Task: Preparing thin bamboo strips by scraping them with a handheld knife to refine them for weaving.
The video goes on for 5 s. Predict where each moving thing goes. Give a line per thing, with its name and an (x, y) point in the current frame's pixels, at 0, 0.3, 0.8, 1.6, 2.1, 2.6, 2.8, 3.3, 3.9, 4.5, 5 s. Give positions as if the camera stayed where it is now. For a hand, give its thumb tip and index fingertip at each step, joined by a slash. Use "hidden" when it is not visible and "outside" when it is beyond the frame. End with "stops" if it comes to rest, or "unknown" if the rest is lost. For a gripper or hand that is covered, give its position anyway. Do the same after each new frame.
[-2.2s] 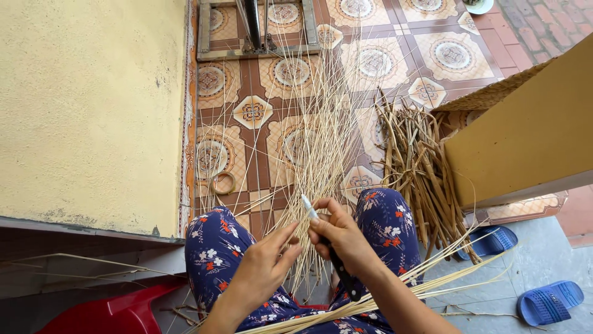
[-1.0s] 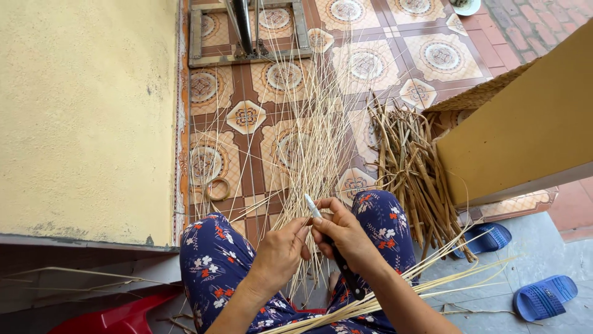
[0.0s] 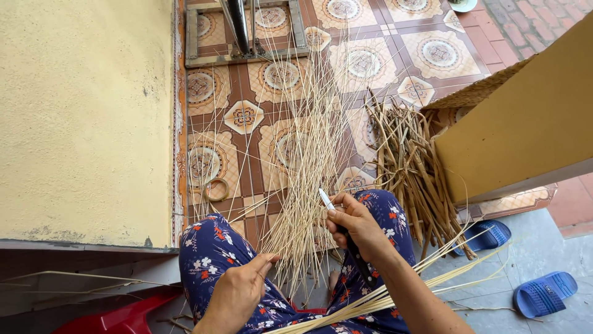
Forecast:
black-handled knife: (347, 237) (333, 244) (340, 238) (333, 242) (347, 231) (369, 220) (367, 216) (391, 203) (362, 216) (360, 214) (386, 205)
thin bamboo strip: (304, 234) (309, 222) (307, 226) (310, 217) (309, 227) (317, 228) (317, 229) (326, 222) (320, 201) (341, 183) (368, 200)
left hand: (269, 264)/(276, 251) (306, 235)/(309, 222) (289, 249)/(293, 238) (305, 229)/(308, 219) (281, 260)/(285, 245) (275, 271)/(278, 256) (273, 276)/(276, 260) (267, 258)/(276, 249) (288, 215)/(292, 210) (333, 184)/(317, 168) (221, 251)/(234, 249)
right hand: (330, 210)/(331, 209) (317, 216)/(317, 214) (325, 211)/(324, 210) (318, 214)/(315, 212) (331, 208)/(329, 207) (353, 193)/(350, 193) (357, 188)/(350, 189) (389, 173)/(379, 167) (350, 189)/(347, 197) (352, 181)/(345, 186) (400, 165)/(396, 170)

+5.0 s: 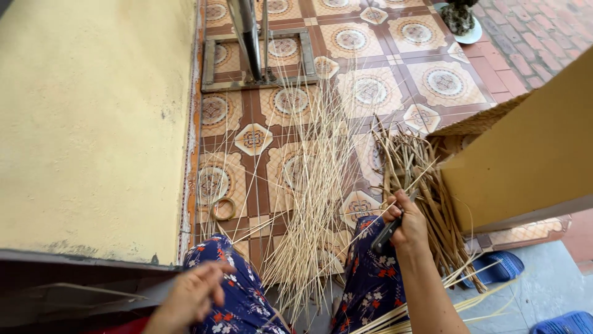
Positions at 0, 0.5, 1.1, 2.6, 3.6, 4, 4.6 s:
black-handled knife: (389, 229) (387, 226) (386, 223) hidden (348, 303) (354, 288) (345, 288)
thin bamboo strip: (371, 224) (375, 222) (373, 218) (297, 232) (316, 244) (320, 247) (324, 248)
left hand: (222, 274)/(235, 272) (310, 13)/outside (320, 250)/(307, 235) (299, 253)/(294, 231) (319, 261)/(317, 236) (320, 266)/(317, 236) (321, 267)/(317, 239)
right hand: (402, 190)/(398, 194) (396, 198)/(388, 202) (387, 197)/(384, 201) unknown

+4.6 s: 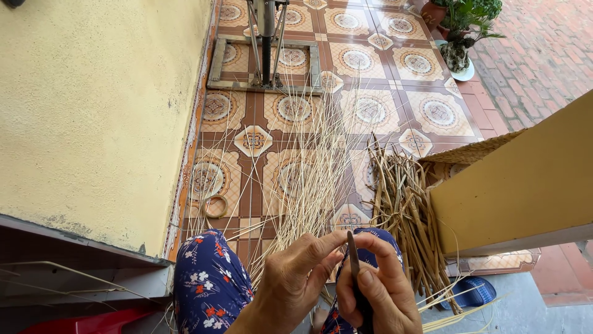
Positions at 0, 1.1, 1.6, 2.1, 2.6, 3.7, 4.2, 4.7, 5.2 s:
black-handled knife: (359, 281) (355, 277) (361, 272) (371, 267) (351, 260) (355, 246) (350, 244) (346, 245) (333, 257)
thin bamboo strip: (344, 241) (344, 237) (346, 237) (350, 233) (329, 217) (331, 210) (327, 202) (322, 208) (314, 196)
left hand: (340, 258)/(342, 230) (334, 252)/(342, 227) (339, 246)/(339, 222) (333, 244)/(343, 225) (327, 230)/(335, 218) (322, 217)/(332, 208) (323, 213)/(331, 203) (319, 213)/(321, 197) (329, 169)/(330, 168)
right hand: (369, 270)/(353, 237) (358, 260)/(348, 236) (364, 255)/(353, 231) (367, 240)/(352, 222) (347, 228)/(333, 217) (347, 210)/(334, 199) (339, 211)/(328, 201) (334, 213)/(324, 206) (313, 221)/(306, 216)

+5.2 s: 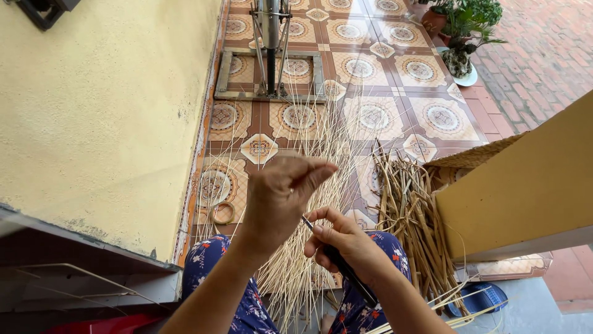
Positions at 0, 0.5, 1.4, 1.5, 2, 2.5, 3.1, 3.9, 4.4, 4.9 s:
black-handled knife: (337, 260) (330, 266) (347, 253) (350, 248) (349, 250) (347, 253) (321, 287) (345, 283) (343, 276) (338, 263)
thin bamboo strip: (317, 199) (298, 166) (322, 215) (327, 229) (327, 220) (332, 210) (315, 216) (328, 191) (330, 257) (324, 267)
left hand: (331, 173)/(332, 172) (256, 16)/(276, 33) (324, 203)/(316, 204) (324, 230)/(322, 226) (323, 220)/(323, 213) (335, 201)/(336, 200) (323, 170)/(322, 175) (317, 125)/(316, 131) (331, 181)/(332, 184) (411, 82)/(408, 62)
right hand: (317, 224)/(310, 220) (312, 238)/(307, 237) (338, 226)/(329, 226) (343, 223)/(333, 220) (341, 221)/(332, 216) (336, 218)/(330, 217) (311, 259)/(307, 260) (341, 245)/(332, 244) (326, 256)/(315, 253) (328, 238)/(318, 237)

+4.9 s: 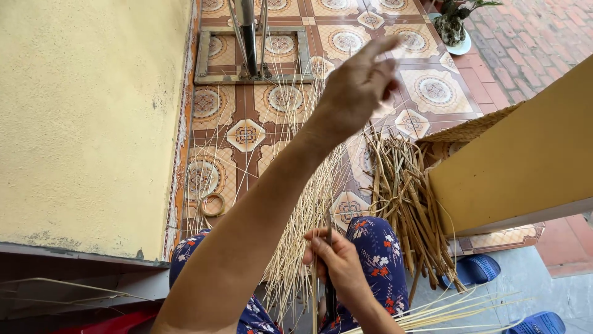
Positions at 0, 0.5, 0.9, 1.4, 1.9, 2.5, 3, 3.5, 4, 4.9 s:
black-handled knife: (329, 264) (328, 243) (326, 239) (386, 270) (382, 288) (321, 276) (334, 250) (328, 259) (376, 244) (305, 273)
thin bamboo strip: (314, 269) (316, 224) hidden hidden hidden hidden hidden hidden hidden hidden
thin bamboo strip: hidden hidden hidden (347, 304) (357, 278) (366, 271) (351, 282) (353, 293) (355, 294) (292, 235)
left hand: (391, 69)/(388, 45) (289, 279)/(286, 278) outside (309, 324)/(311, 320) (283, 276)/(288, 276) (312, 216)/(316, 206) (282, 287)/(293, 286) (279, 211)/(285, 205) (331, 312)/(334, 305) (297, 205)/(300, 190)
right hand: (316, 238)/(307, 238) (316, 213)/(312, 214) (318, 215)/(316, 221) (386, 236)/(366, 224) (376, 260)/(359, 254) (304, 257)/(298, 263) (327, 219)/(321, 223) (313, 250)/(300, 251) (383, 220)/(364, 214) (287, 258)/(285, 265)

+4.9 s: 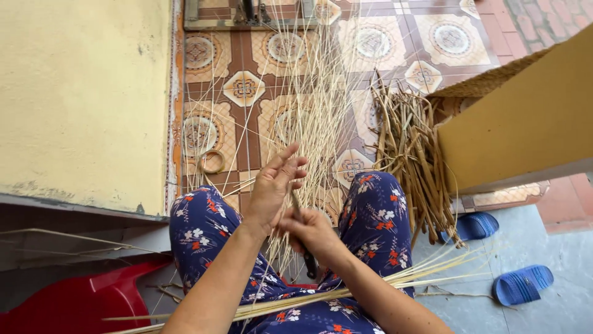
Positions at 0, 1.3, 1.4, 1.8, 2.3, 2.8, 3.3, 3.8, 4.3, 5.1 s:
black-handled knife: (302, 232) (341, 250) (338, 262) (339, 251) (342, 259) (342, 258) stops
thin bamboo strip: (289, 195) (299, 191) (302, 190) (315, 201) (316, 204) (316, 206) (315, 210) (311, 207) stops
left hand: (294, 164)/(297, 149) (293, 177)/(296, 169) (296, 176)/(298, 166) (316, 196)/(317, 180) (315, 199)/(320, 180) (316, 199)/(317, 180) (318, 204)/(318, 187) (313, 203)/(311, 187) (315, 214)/(312, 187) (317, 216)/(319, 199)
right hand: (284, 218)/(282, 224) (338, 229)/(325, 204) (334, 250)/(326, 215) (336, 248)/(331, 219) (338, 254)/(333, 224) (337, 253)/(333, 226) (338, 256)/(333, 233) (335, 252)/(330, 231) stops

